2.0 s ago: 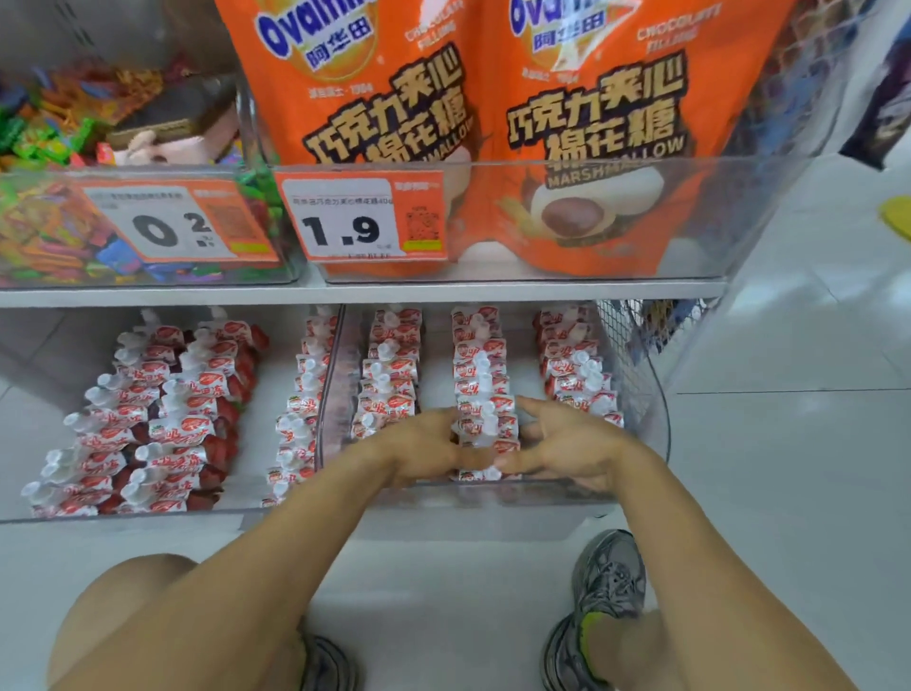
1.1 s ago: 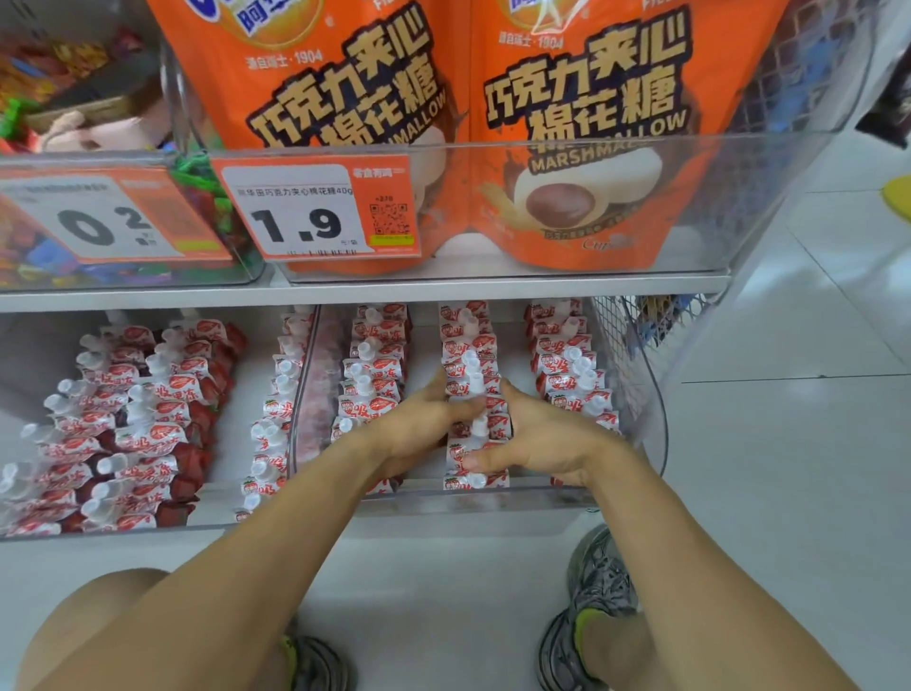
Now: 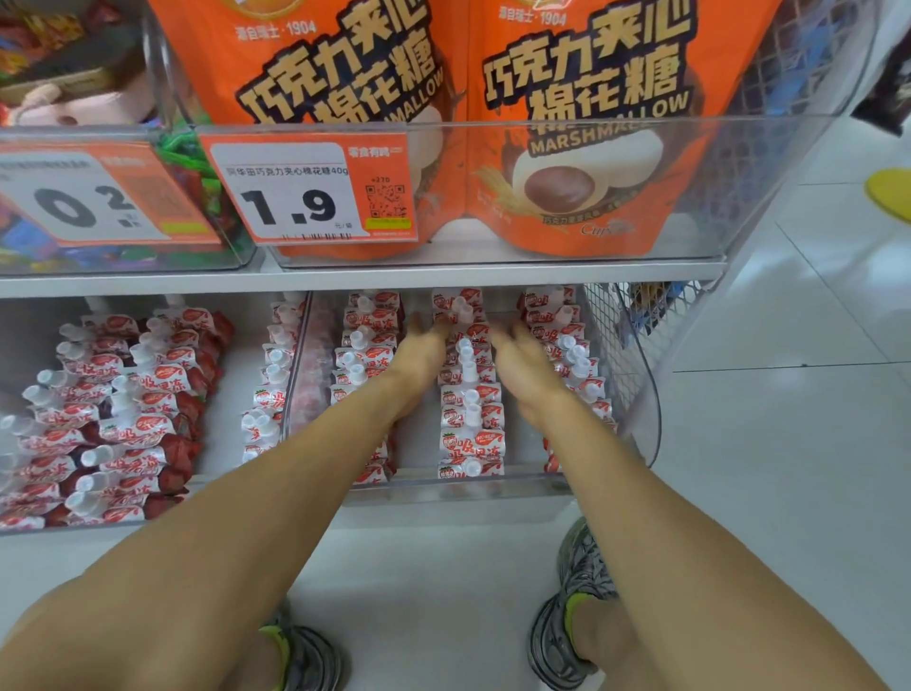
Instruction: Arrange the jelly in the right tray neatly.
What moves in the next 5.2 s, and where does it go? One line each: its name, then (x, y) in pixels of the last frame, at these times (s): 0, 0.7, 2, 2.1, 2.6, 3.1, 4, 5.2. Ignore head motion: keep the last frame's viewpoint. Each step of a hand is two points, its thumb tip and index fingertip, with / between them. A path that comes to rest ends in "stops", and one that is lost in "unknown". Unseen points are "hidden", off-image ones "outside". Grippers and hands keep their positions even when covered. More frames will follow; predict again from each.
row of red-and-white jelly pouches: (273, 385) (273, 385) (273, 385) (273, 385) (273, 385) (268, 403) (285, 403) (292, 398)
left hand: (448, 314)/(428, 311) (463, 302)/(450, 295) (477, 374)/(468, 376) (475, 378)/(463, 379) (62, 442)/(53, 419) (236, 420)/(244, 392) (250, 340)/(248, 335) (282, 443)/(274, 389)
right hand: (489, 322)/(501, 314) (482, 304)/(485, 294) (472, 391)/(481, 378) (473, 395)/(476, 387) (113, 448)/(149, 382) (264, 438)/(277, 362) (277, 420)/(296, 340) (264, 453)/(295, 345)

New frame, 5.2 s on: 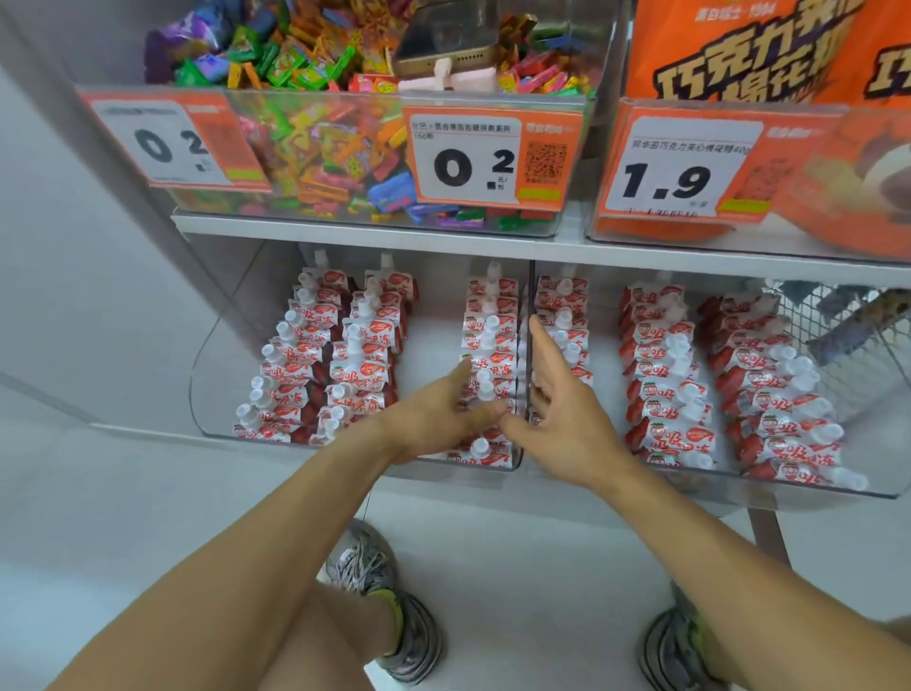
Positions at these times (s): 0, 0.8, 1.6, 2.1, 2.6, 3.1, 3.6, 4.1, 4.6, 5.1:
row of red-and-white jelly pouches: (367, 356) (367, 356) (379, 364) (375, 360) (379, 363) (388, 366) (394, 367) (398, 370) (398, 367) (392, 364)
left hand: (512, 406)/(479, 357) (482, 392)/(452, 362) (365, 389)/(367, 354) (362, 381)/(375, 394) (362, 321)/(361, 312) (379, 294)/(364, 285) (392, 283)/(405, 285) (388, 296)/(396, 295) (386, 298)/(400, 301) (373, 334)/(391, 326)
right hand: (493, 413)/(529, 317) (497, 429)/(524, 324) (382, 446)/(398, 359) (372, 458)/(386, 389) (385, 327)/(405, 312) (395, 300)/(416, 291) (391, 290)/(413, 290) (410, 303)/(430, 296) (404, 301)/(430, 292) (400, 336)/(418, 319)

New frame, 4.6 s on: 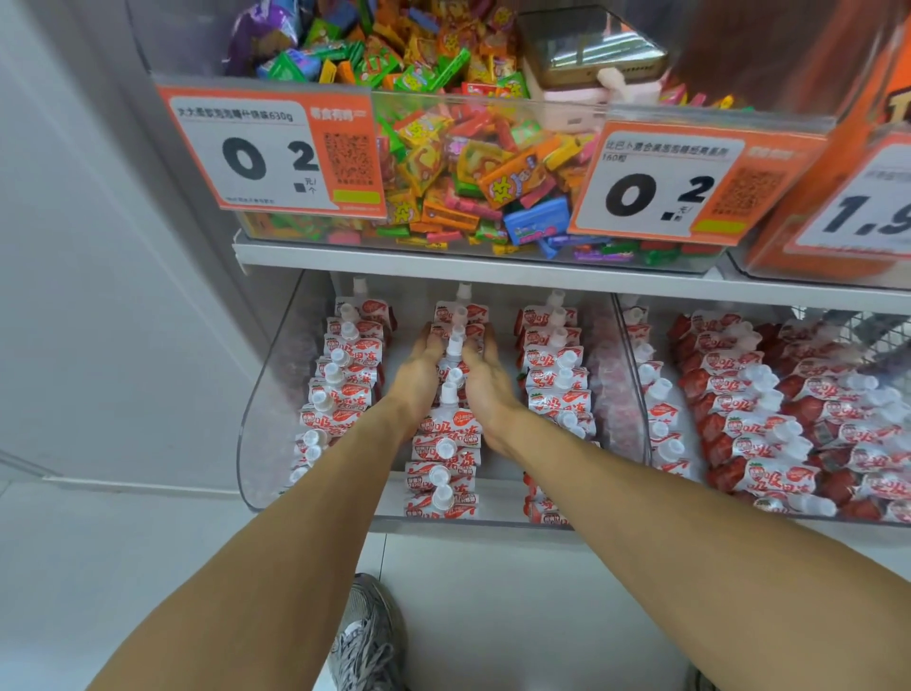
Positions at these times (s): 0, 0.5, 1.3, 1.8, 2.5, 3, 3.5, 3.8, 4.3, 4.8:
row of red-and-white jelly pouches: (448, 406) (447, 404) (453, 404) (435, 381) (435, 381) (435, 381) (435, 381) (435, 381) (446, 394) (448, 397)
left hand: (440, 331)/(446, 332) (433, 372)/(443, 361) (458, 423)/(423, 391) (282, 407)/(250, 376) (259, 413)/(274, 382) (261, 410)/(272, 379) (255, 414)/(263, 376) (255, 396)/(233, 348) (414, 324)/(419, 330) (433, 314)/(435, 310)
right hand: (462, 334)/(480, 322) (460, 374)/(471, 353) (456, 427)/(433, 444) (354, 374)/(392, 325) (338, 319)/(356, 331) (306, 364)/(352, 348) (285, 390)/(298, 404) (373, 414)/(374, 379) (454, 316)/(439, 337) (449, 318)/(457, 303)

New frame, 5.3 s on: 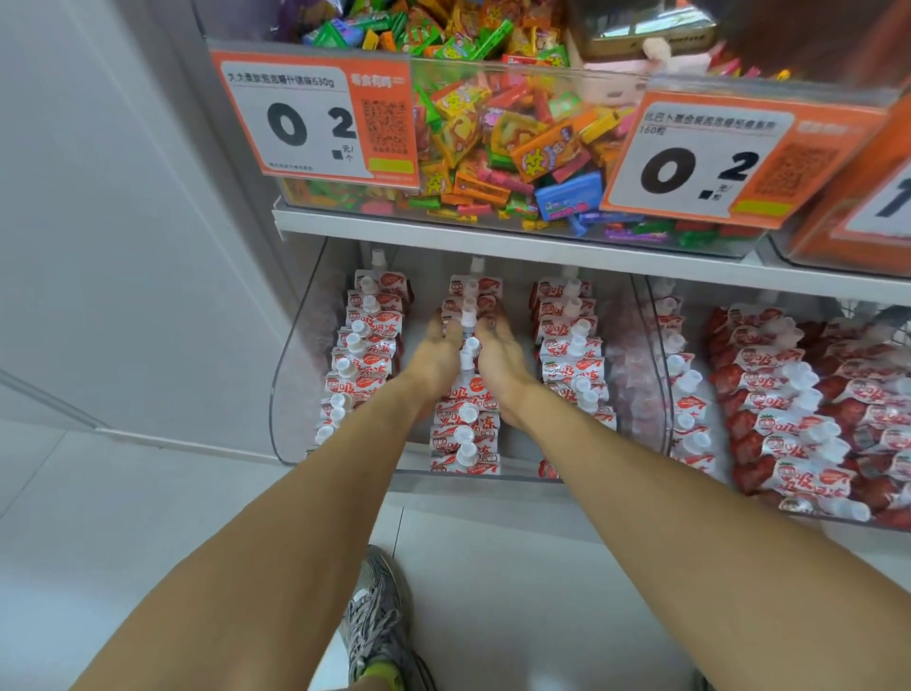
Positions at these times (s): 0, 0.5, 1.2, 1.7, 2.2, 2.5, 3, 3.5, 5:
row of red-and-white jelly pouches: (468, 375) (470, 372) (468, 375) (469, 374) (470, 373) (469, 372) (468, 375) (470, 373) (483, 347)
left hand: (455, 317)/(453, 315) (462, 306)/(451, 301) (470, 301)/(472, 299) (463, 361)/(453, 341) (467, 390)/(486, 410) (456, 351)/(449, 348) (447, 345)/(447, 345) (458, 364)/(470, 368) (425, 456)/(434, 455)
right hand: (480, 314)/(489, 304) (484, 298)/(480, 300) (491, 295)/(482, 292) (481, 353)/(494, 335) (471, 389)/(454, 401) (489, 343)/(515, 337) (488, 317)/(497, 320) (481, 350)/(493, 355) (564, 456)/(555, 448)

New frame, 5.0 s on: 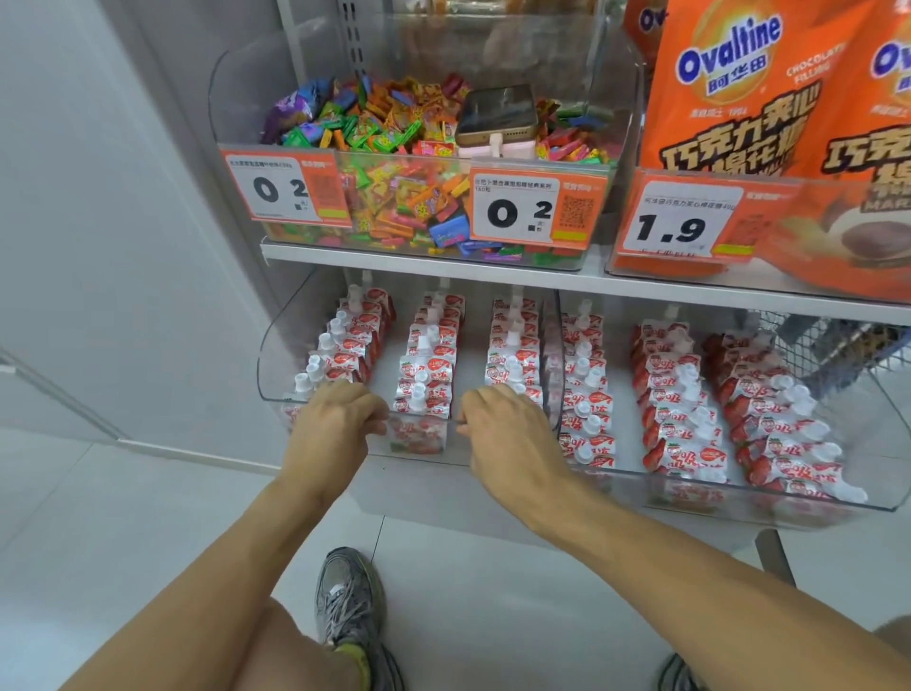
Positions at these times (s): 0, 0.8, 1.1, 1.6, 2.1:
clear plastic tray of jelly pouches: (416, 373) (429, 360) stops
clear plastic tray of jelly pouches: (719, 416) (719, 416) (719, 416) (681, 399) (665, 390)
left hand: (373, 432)/(377, 428) (421, 398)/(410, 367) (652, 494)/(658, 463) (637, 463)/(661, 464) (650, 446)/(651, 446)
right hand: (476, 427)/(468, 420) (527, 424)/(517, 392) (709, 489)/(720, 463) (742, 464)/(740, 457) (722, 455)/(721, 450)

